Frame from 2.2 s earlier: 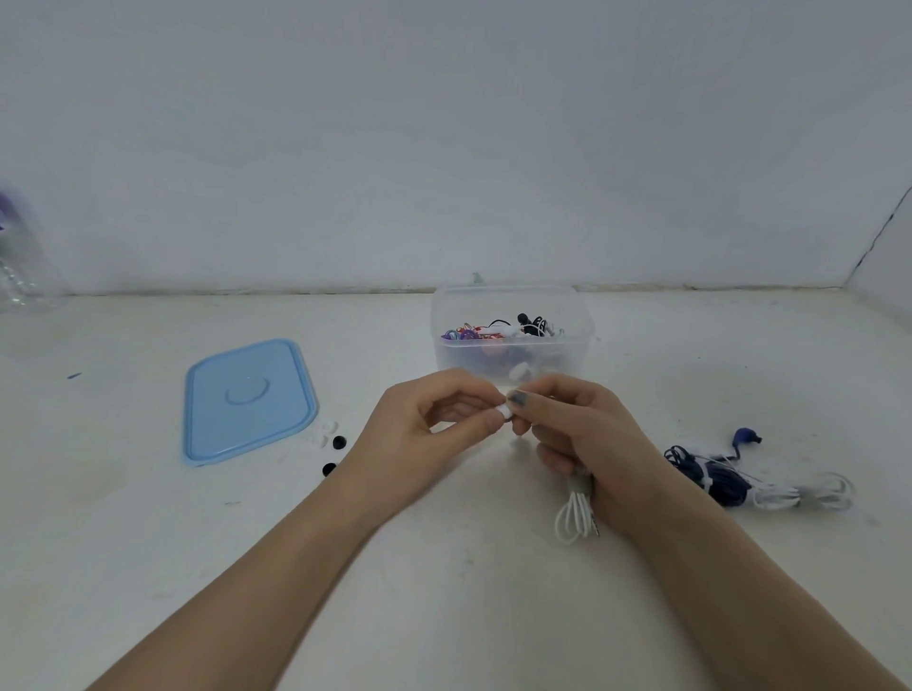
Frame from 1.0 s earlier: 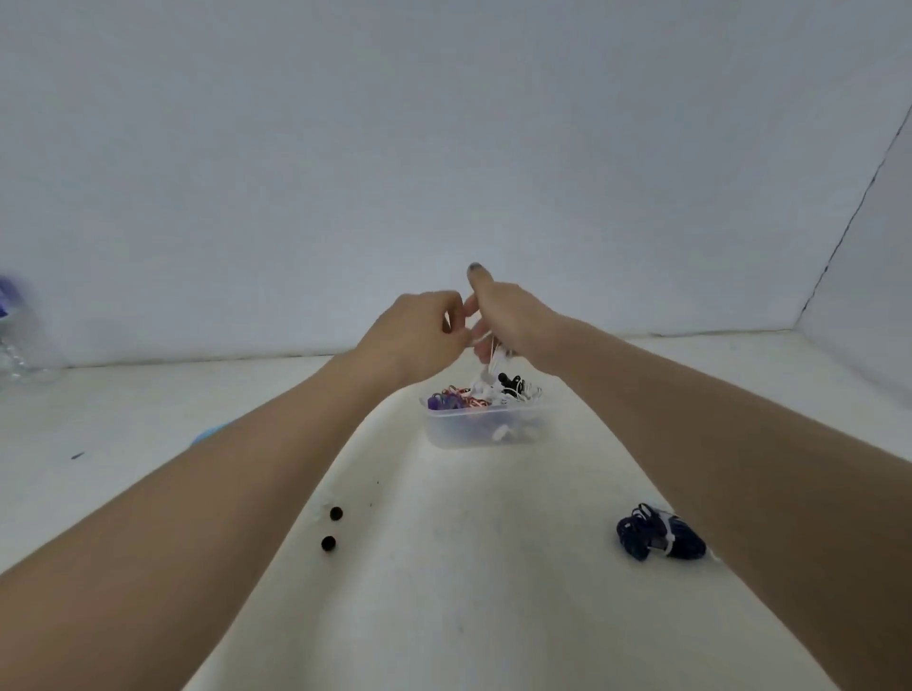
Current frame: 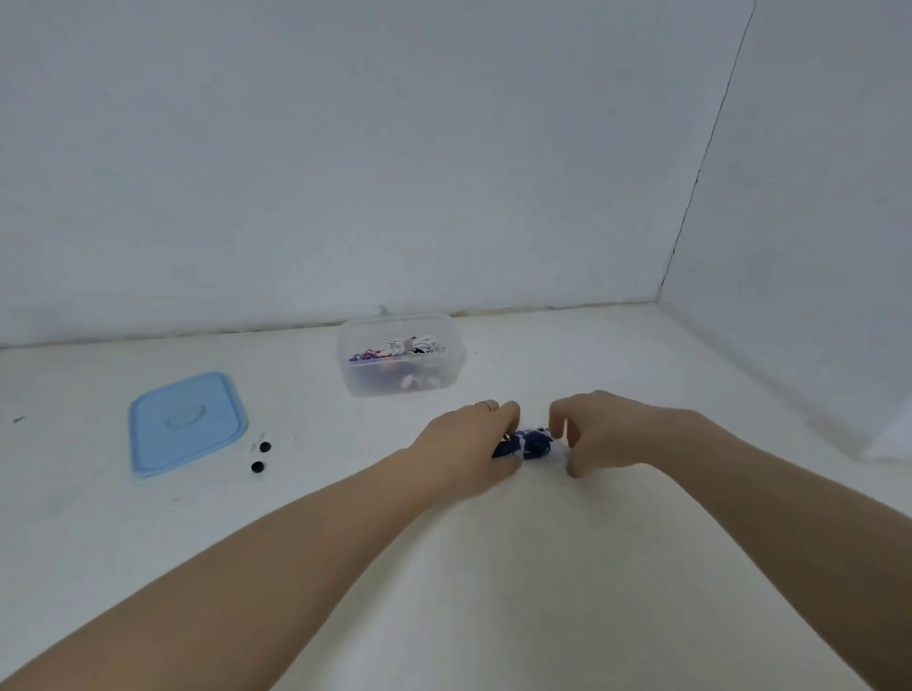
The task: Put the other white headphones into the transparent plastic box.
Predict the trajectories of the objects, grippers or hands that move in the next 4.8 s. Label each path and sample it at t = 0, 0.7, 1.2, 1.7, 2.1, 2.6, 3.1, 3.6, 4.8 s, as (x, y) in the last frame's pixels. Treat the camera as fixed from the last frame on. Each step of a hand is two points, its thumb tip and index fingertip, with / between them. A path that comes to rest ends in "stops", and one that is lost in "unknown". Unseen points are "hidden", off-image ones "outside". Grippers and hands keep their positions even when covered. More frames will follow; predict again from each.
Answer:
white coiled earphones: (559, 449) (500, 379) (410, 461) (356, 409) (371, 407) (406, 403) (416, 395) (421, 393) (412, 397)
dark blue earphones: (523, 445) (489, 437) (499, 433) stops
left hand: (516, 451)/(507, 433) (453, 435)/(459, 426) (248, 411)/(274, 414) (251, 441)/(259, 434) (247, 428)/(245, 435) (366, 428)/(368, 424) (371, 430)/(379, 422) (362, 429)/(370, 428) (370, 412)/(371, 408)
right hand: (575, 466)/(558, 438) (487, 363)/(479, 372) (360, 415)/(355, 409) (336, 421)/(332, 414) (352, 410)/(342, 403) (378, 414)/(377, 396) (394, 387)/(385, 395) (397, 390)/(389, 395) (384, 399)/(384, 402)

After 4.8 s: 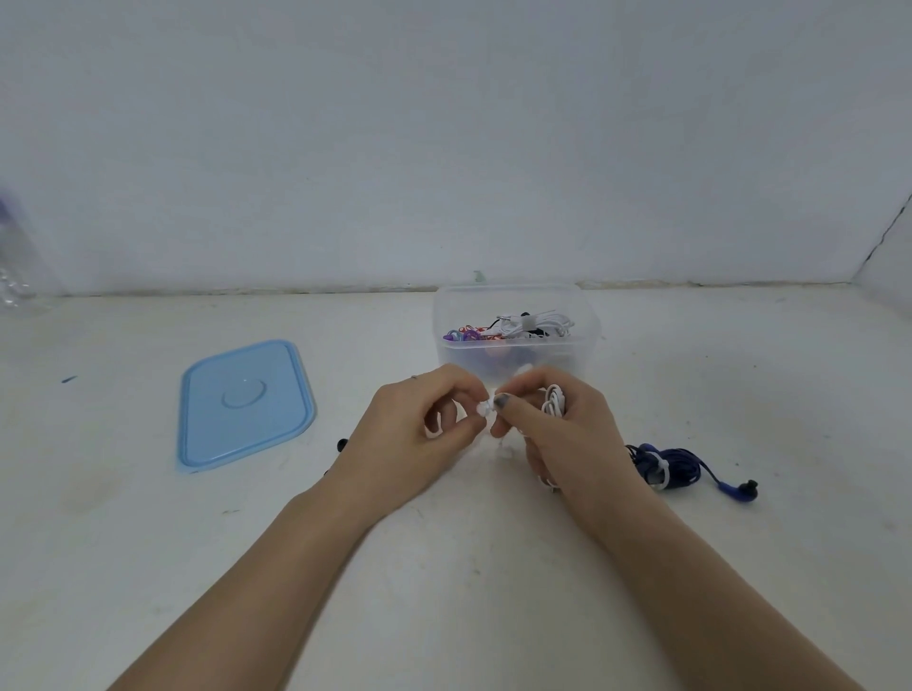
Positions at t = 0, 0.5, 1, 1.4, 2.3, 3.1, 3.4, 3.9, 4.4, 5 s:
white coiled earphones: (553, 405) (556, 400) (557, 401) (555, 401) (559, 422) (549, 403) (558, 393) stops
white ear tip: (483, 409) (491, 410) (497, 415) (496, 416) (502, 390) hidden hidden hidden hidden hidden
white ear tip: hidden hidden hidden (514, 473) hidden hidden hidden hidden (489, 399) (499, 402)
left hand: (478, 415)/(483, 410) (487, 421)/(490, 407) (496, 425)/(497, 411) (498, 427)/(492, 413) (487, 420)/(486, 391) (488, 409)/(486, 392) (486, 432)/(492, 410) (482, 405)/(482, 406) (485, 413)/(491, 399) (498, 407)/(498, 400)
right hand: (500, 399)/(504, 405) (507, 401)/(506, 407) (511, 406)/(507, 409) (507, 406)/(506, 412) (525, 376)/(522, 364) (497, 394)/(502, 401) (518, 378)/(513, 387) (511, 383)/(508, 396) (509, 381)/(504, 401) (508, 380)/(511, 403)

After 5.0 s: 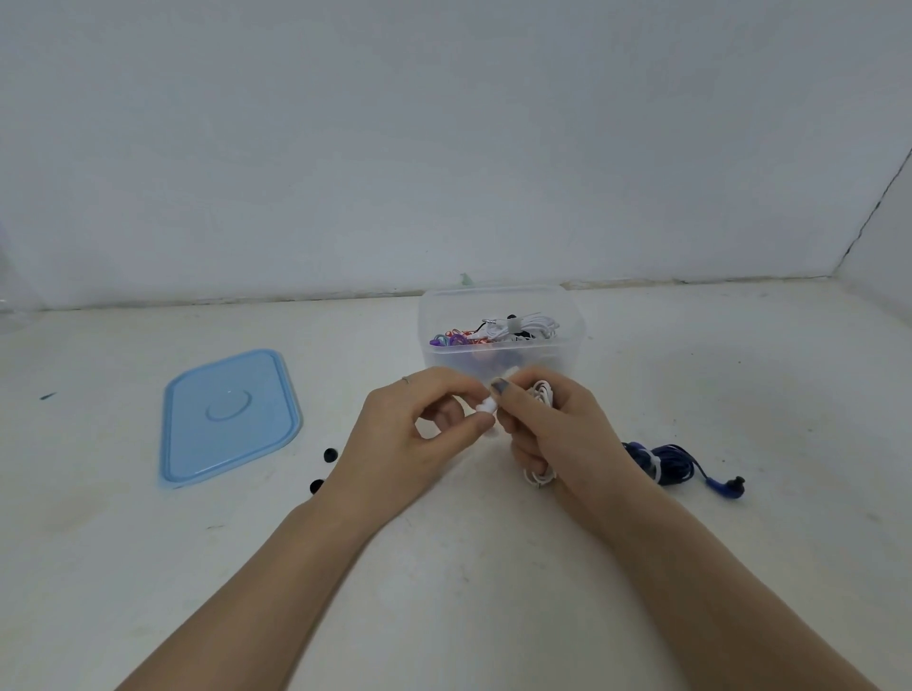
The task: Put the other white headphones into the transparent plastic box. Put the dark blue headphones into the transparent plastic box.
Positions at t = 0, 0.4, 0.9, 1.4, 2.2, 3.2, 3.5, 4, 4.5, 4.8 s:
white coiled earphones: (542, 398) (540, 398) (531, 400) (500, 372) (482, 331) stops
dark blue earphones: (661, 463) (661, 463) (661, 463) (661, 463) (661, 463) (595, 509) (552, 471) (560, 470) (548, 467) (540, 460)
black ear tip: (331, 454) (331, 454) (331, 454) (331, 454) (331, 454) hidden hidden hidden (510, 435) (511, 432)
white ear tip: (486, 407) (494, 411) (493, 420) (473, 359) hidden hidden hidden hidden hidden hidden
left hand: (485, 412)/(485, 405) (493, 418)/(491, 411) (480, 417)/(488, 401) (476, 357)/(464, 381) (393, 297)/(389, 313) (388, 471)/(387, 466) (490, 439)/(492, 458) (521, 455)/(520, 454) (522, 452)/(516, 437) (529, 449)/(517, 437)
right hand: (495, 384)/(498, 407) (493, 384)/(501, 415) (491, 378)/(499, 424) (478, 312)/(474, 382) (474, 253)/(479, 269) (585, 482)/(580, 467) (602, 420)/(595, 401) (618, 502)/(604, 477) (557, 428)/(548, 442) (549, 450)/(532, 424)

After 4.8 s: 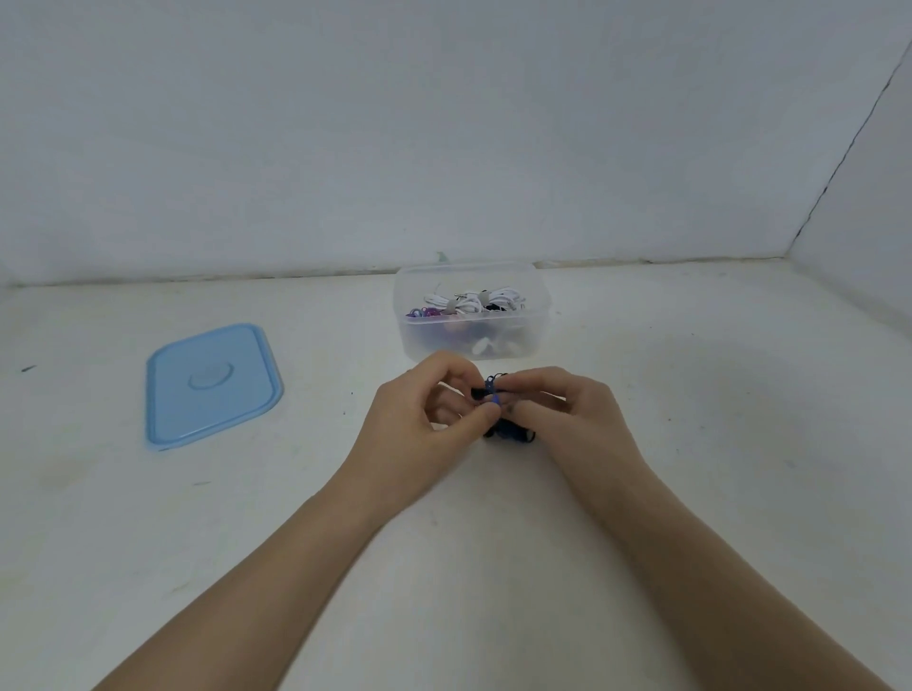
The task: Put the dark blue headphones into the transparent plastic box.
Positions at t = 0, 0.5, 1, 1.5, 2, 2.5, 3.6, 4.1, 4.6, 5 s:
dark blue earphones: (503, 417) (492, 419) (497, 419) (500, 420) (500, 425) (499, 432) (497, 437) (494, 433) (489, 431) (486, 433)
left hand: (494, 408)/(482, 396) (466, 382)/(468, 387) (458, 393)/(474, 387) (479, 404)/(482, 389) (479, 399)/(485, 387) (479, 400)/(485, 387) (483, 406)/(483, 386) (480, 393)/(478, 382) (483, 395)/(482, 378) (483, 394)/(475, 388)
right hand: (513, 410)/(497, 386) (484, 401)/(482, 398) (507, 382)/(498, 384) (503, 383)/(498, 385) (499, 384)/(500, 399) (497, 388)/(498, 407) (497, 385)/(499, 410) (498, 376)/(490, 392) (496, 375)/(505, 394) (493, 382)/(500, 406)

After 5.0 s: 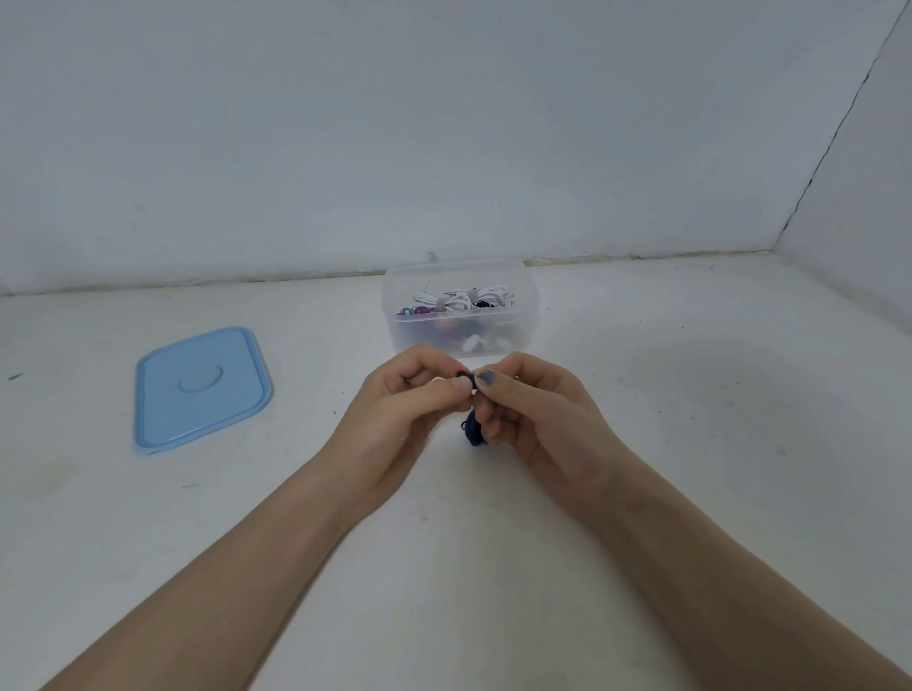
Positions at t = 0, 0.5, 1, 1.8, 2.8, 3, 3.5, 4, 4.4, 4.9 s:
dark blue earphones: (475, 427) (470, 434) (464, 443) (457, 445) (458, 453) (466, 453) (465, 450) (509, 419) (496, 408) (503, 398)
black ear tip: (466, 376) (476, 369) (476, 367) hidden (466, 377) (468, 375) (471, 377) (547, 342) (524, 338) (514, 349)
left hand: (471, 389)/(463, 383) (469, 383)/(467, 372) (472, 383)/(472, 372) (466, 366)/(474, 367) (459, 385)/(467, 369) (453, 381)/(465, 368) (466, 384)/(471, 375) (450, 434)/(472, 400) (524, 479)/(478, 442) (476, 402)/(479, 402)
right hand: (481, 377)/(488, 399) (481, 366)/(479, 382) (483, 361)/(498, 384) (478, 362)/(491, 381) (479, 368)/(475, 386) (479, 373)/(464, 375) (479, 378)/(480, 388) (542, 339)/(544, 343) (524, 345)/(521, 346) (518, 362)/(501, 327)

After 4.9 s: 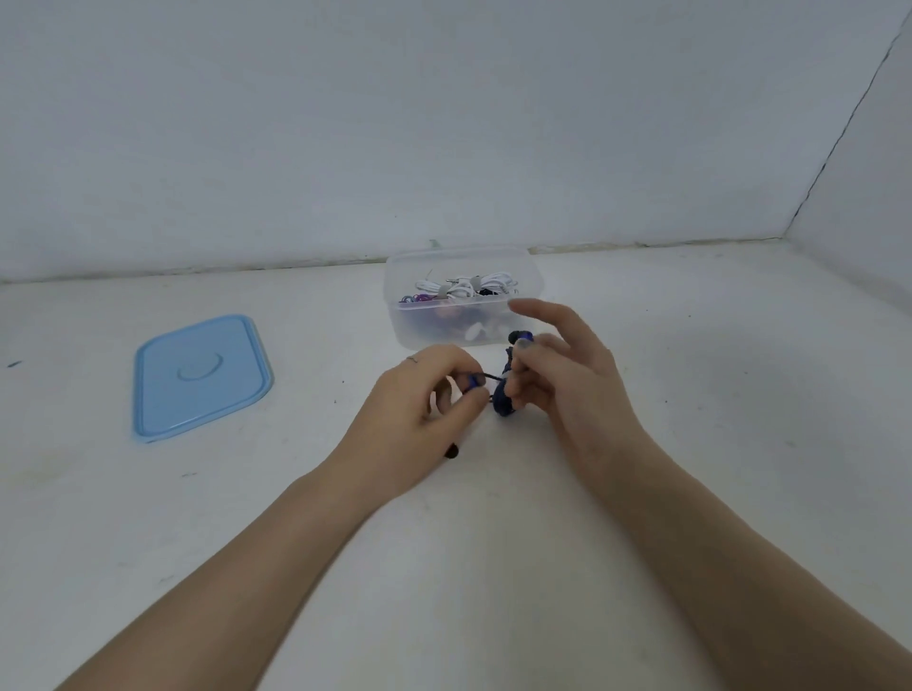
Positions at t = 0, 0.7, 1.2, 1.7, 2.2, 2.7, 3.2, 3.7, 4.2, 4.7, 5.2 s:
dark blue earphones: (506, 388) (507, 393) (504, 393) (500, 404) (492, 404) (485, 407) (494, 362) (486, 363) (479, 370) (480, 420) (479, 420)
black ear tip: (452, 450) (452, 450) (448, 394) (461, 385) (465, 377) (464, 372) (459, 381) (468, 375) (472, 368) stops
left hand: (479, 391)/(482, 392) (462, 415)/(454, 391) (454, 403)/(453, 396) (453, 399)/(455, 384) (456, 387)/(463, 374) (460, 379)/(460, 373) (447, 385)/(449, 382) (462, 377)/(454, 375) (465, 380)/(458, 376) (461, 374)/(467, 366) (463, 369)/(465, 362)
right hand: (521, 351)/(505, 315) (486, 371)/(481, 371) (484, 372)/(475, 367) (481, 382)/(479, 382) (486, 373)/(479, 378) (480, 376)/(476, 383) (470, 386)/(465, 393) (477, 381)/(467, 385) (482, 377)/(478, 387) (478, 373)/(480, 383) (480, 370)/(483, 378)

